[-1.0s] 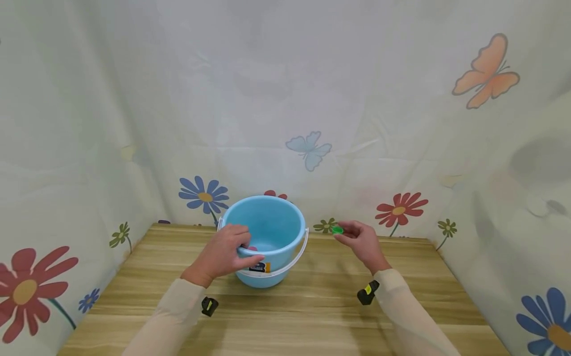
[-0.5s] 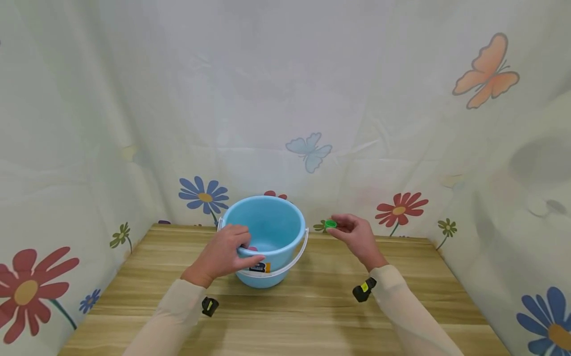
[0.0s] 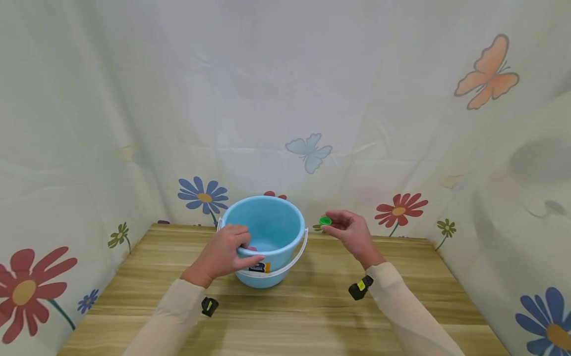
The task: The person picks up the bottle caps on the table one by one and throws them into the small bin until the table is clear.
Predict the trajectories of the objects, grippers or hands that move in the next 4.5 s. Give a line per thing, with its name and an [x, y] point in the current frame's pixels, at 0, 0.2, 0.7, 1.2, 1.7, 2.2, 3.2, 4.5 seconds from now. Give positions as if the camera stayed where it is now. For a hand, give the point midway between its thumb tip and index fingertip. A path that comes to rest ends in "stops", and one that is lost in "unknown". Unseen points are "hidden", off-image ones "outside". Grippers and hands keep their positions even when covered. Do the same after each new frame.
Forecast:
green bottle cap: [326, 222] [323, 221] [314, 218] [305, 215] [296, 213] [289, 212] [284, 211] [283, 210]
right hand: [318, 219] [314, 219] [307, 217] [298, 214] [290, 212] [283, 211] [278, 211] [276, 209]

